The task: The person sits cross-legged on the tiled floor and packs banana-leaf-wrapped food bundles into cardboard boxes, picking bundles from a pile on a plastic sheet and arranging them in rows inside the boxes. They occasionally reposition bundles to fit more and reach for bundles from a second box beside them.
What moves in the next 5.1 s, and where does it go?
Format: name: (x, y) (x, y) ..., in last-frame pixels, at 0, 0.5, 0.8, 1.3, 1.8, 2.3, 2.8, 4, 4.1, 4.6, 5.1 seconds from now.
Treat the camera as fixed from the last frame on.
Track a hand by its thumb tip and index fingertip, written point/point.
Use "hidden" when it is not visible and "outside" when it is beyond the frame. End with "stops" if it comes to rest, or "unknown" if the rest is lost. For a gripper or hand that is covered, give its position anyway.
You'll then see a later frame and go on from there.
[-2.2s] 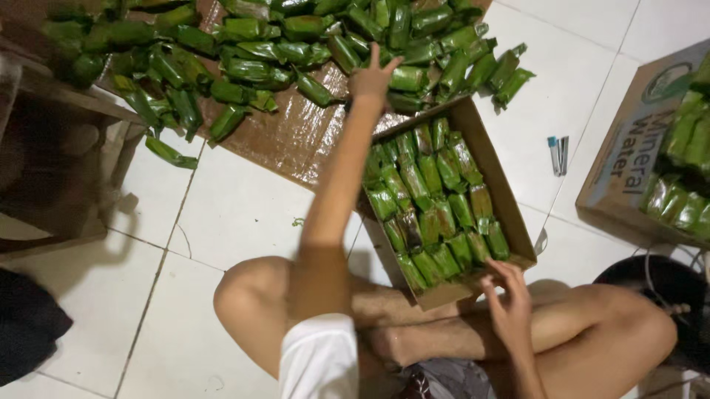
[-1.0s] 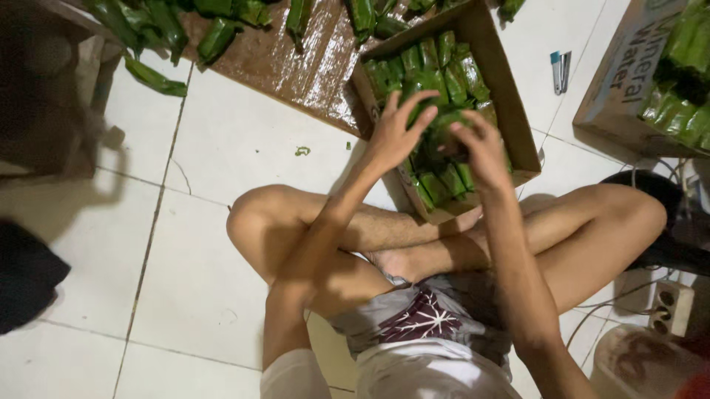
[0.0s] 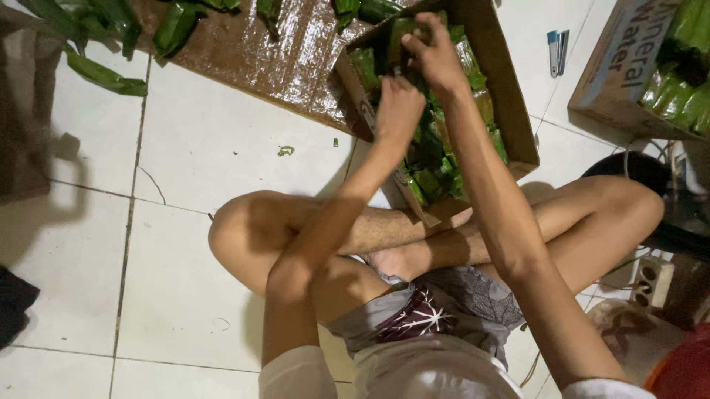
green banana-leaf bundle: (425, 146) (425, 146) (436, 145) (415, 42) (428, 38) (428, 38) (428, 38) hidden hidden hidden hidden
bright green banana-leaf bundle: hidden hidden hidden hidden hidden hidden (333, 79) (351, 91) (358, 93) (424, 99) (433, 65)
brown-patched banana-leaf bundle: hidden hidden hidden hidden hidden hidden (283, 132) (263, 159) (263, 159) (263, 159) (314, 152)
left hand: (406, 91)/(399, 85) (414, 101)/(414, 88) (412, 88)/(414, 74) (421, 96)/(420, 100) outside (315, 7)/outside (354, 96)/(316, 51) (346, 88)/(348, 71) (361, 82)/(323, 63) (413, 112)/(401, 69) (281, 106)/(240, 88)
right hand: (391, 25)/outside (426, 53)/(436, 49) (435, 157)/(433, 130) (402, 18)/outside (475, 79)/(480, 66) (530, 182)/(532, 169) (528, 253)/(527, 241) (405, 46)/(429, 12) (403, 60)/(414, 26) (423, 97)/(430, 58) (433, 47)/(441, 20)

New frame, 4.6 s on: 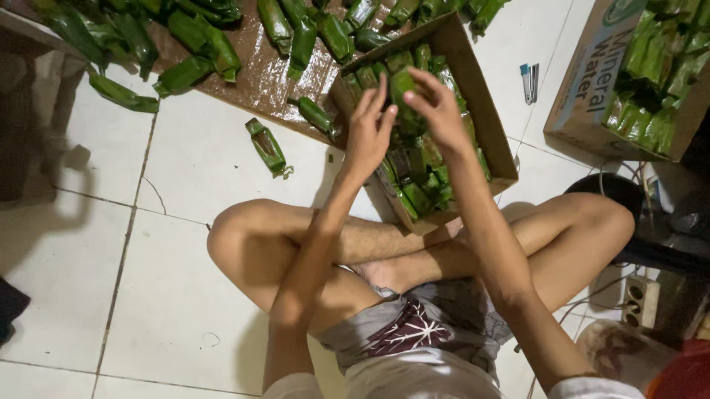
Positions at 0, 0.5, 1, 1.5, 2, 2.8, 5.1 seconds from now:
bright green banana-leaf bundle: (404, 93) (412, 70) hidden hidden hidden hidden hidden
brown-patched banana-leaf bundle: (266, 147) (311, 136) (364, 123) (449, 54) (438, 31) hidden hidden
slim dark green banana-leaf bundle: (314, 114) (314, 114) (321, 113) (325, 112) (338, 109) (322, 116) (457, 191)
left hand: (395, 106)/(384, 69) (279, 104)/(244, 87) (368, 104)/(339, 72) (330, 106)/(308, 84) (339, 113)/(320, 88) (333, 122)/(310, 88) unknown
right hand: (403, 90)/(407, 59) (411, 55)/(417, 31) (415, 152)/(418, 113) (450, 32)/(469, 19) (431, 34)/outside (427, 74)/(436, 51) (444, 204)/(443, 179)

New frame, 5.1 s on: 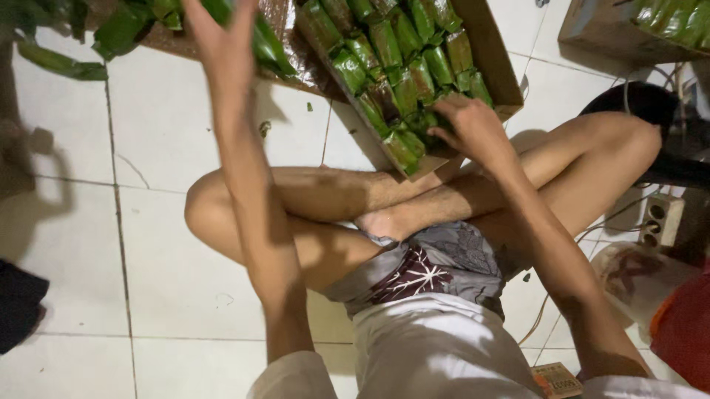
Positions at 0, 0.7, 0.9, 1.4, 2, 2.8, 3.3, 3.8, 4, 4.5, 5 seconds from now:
dark green banana-leaf bundle: hidden (422, 138) (435, 135) (423, 122) (425, 121) stops
bright green banana-leaf bundle: hidden (406, 176) (381, 176) (401, 148) (456, 106) (450, 100) (443, 91) stops
right hand: (431, 137)/(428, 108) (457, 152)/(453, 123) (488, 137)/(480, 110) (461, 152)/(465, 119) (487, 140)/(492, 114) (490, 113)/(500, 89) (477, 111)/(489, 82) (472, 67)/(479, 41) (465, 64)/(471, 38) (467, 72)/(473, 47) (463, 91)/(470, 65)

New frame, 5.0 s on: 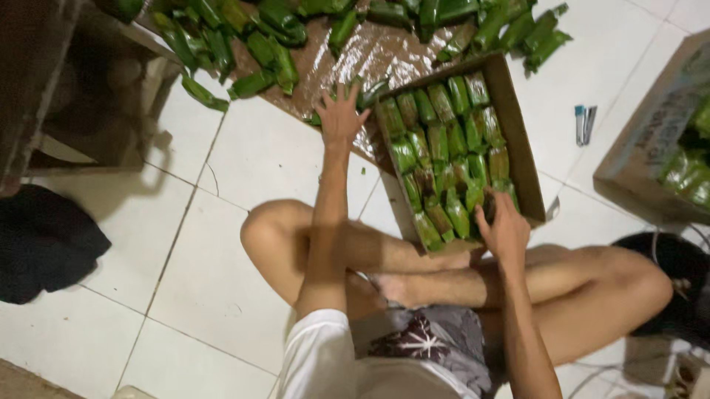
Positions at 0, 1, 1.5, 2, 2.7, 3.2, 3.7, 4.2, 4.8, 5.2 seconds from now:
glossy banana-leaf bundle: (351, 93) (498, 197) (493, 217) (491, 189) (507, 198) stops
green banana-leaf bundle: (317, 117) (412, 199) (438, 199) (460, 204) (491, 209) stops
olive banana-leaf bundle: hidden hidden hidden hidden hidden hidden (378, 211) (419, 212) (408, 193) (411, 201)
green banana-leaf bundle: hidden hidden hidden hidden hidden hidden (367, 185) (371, 278) (334, 272) (340, 271)
tapered green banana-leaf bundle: hidden hidden hidden hidden hidden (344, 71) (348, 132) (363, 208) (333, 210) (338, 208)
left hand: (373, 110)/(356, 76) (425, 226)/(421, 202) (468, 243)/(464, 208) (395, 136)/(387, 111) (373, 54)/outside (364, 99)/(354, 72) (376, 183)/(363, 159) (387, 253)/(367, 225) (343, 251)/(329, 218) (348, 249)/(338, 217)
right hand: (478, 207)/(488, 189) (501, 225)/(521, 202) (504, 228)/(501, 210) (515, 216)/(515, 197) (503, 245)/(507, 231) (489, 246)/(494, 233) (414, 250)/(423, 210) (427, 215)/(412, 200) (386, 185)/(399, 167) (394, 213)/(411, 207)

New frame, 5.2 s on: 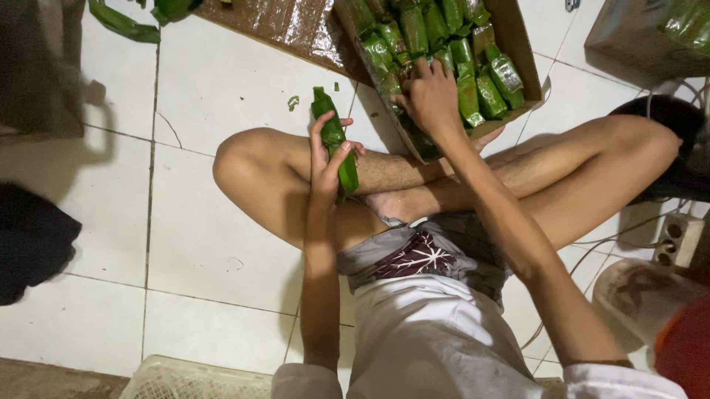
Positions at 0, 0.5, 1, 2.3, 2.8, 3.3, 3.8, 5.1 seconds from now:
green banana-leaf bundle: (346, 170) (417, 101) (420, 75) hidden hidden hidden hidden hidden
tapered green banana-leaf bundle: (327, 117) (360, 71) (322, 106) (402, 87) (414, 81) (414, 81) (414, 81) hidden
short dark banana-leaf bundle: hidden hidden hidden hidden hidden hidden outside (281, 1)
left hand: (350, 143)/(331, 111) (387, 105)/(384, 75) (342, 120)/(340, 104) (446, 112)/(448, 111) (465, 124)/(463, 118) outside outside (451, 84)/(449, 43)
right hand: (390, 104)/(408, 95) (412, 123)/(409, 80) (402, 80)/(422, 56) (424, 32)/(433, 6) (440, 68)/(440, 41) (503, 78)/(508, 61) (521, 96)/(527, 81) (458, 49)/(465, 20)

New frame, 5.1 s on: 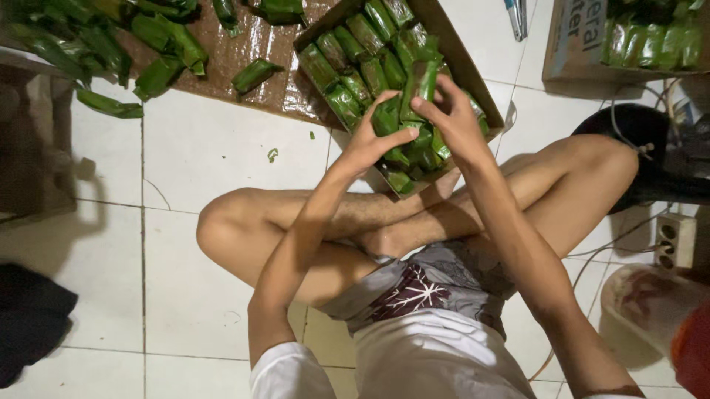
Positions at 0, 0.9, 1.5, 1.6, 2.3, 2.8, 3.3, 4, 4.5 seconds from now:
light green banana-leaf bundle: (419, 91) (413, 101) (419, 105) (419, 107) (441, 133) hidden hidden hidden hidden
wide green banana-leaf bundle: (387, 115) (341, 95) (356, 97) (356, 99) (355, 95) (377, 106) (411, 92) (434, 80) hidden
dark green banana-leaf bundle: hidden (368, 90) (381, 93) (380, 94) (379, 93) (360, 90) (366, 99) (371, 89) (431, 55)
green banana-leaf bundle: hidden (314, 102) (329, 104) (330, 107) (329, 103) (343, 104) (350, 104) (354, 112) (341, 93)
left hand: (415, 132)/(408, 95) (322, 91)/(341, 64) (342, 93)/(346, 65) (343, 93)/(350, 65) (344, 92)/(348, 62) (365, 104)/(358, 76) (379, 102)/(364, 78) (348, 83)/(358, 65) (356, 86)/(352, 59)
right hand: (415, 102)/(418, 74) (416, 107)/(419, 100) (404, 95)/(413, 89) (415, 84)/(420, 82) (435, 130)/(438, 109) (416, 120)/(420, 96) (411, 107)/(421, 77) (424, 103)/(425, 73) (437, 65)/(450, 53)

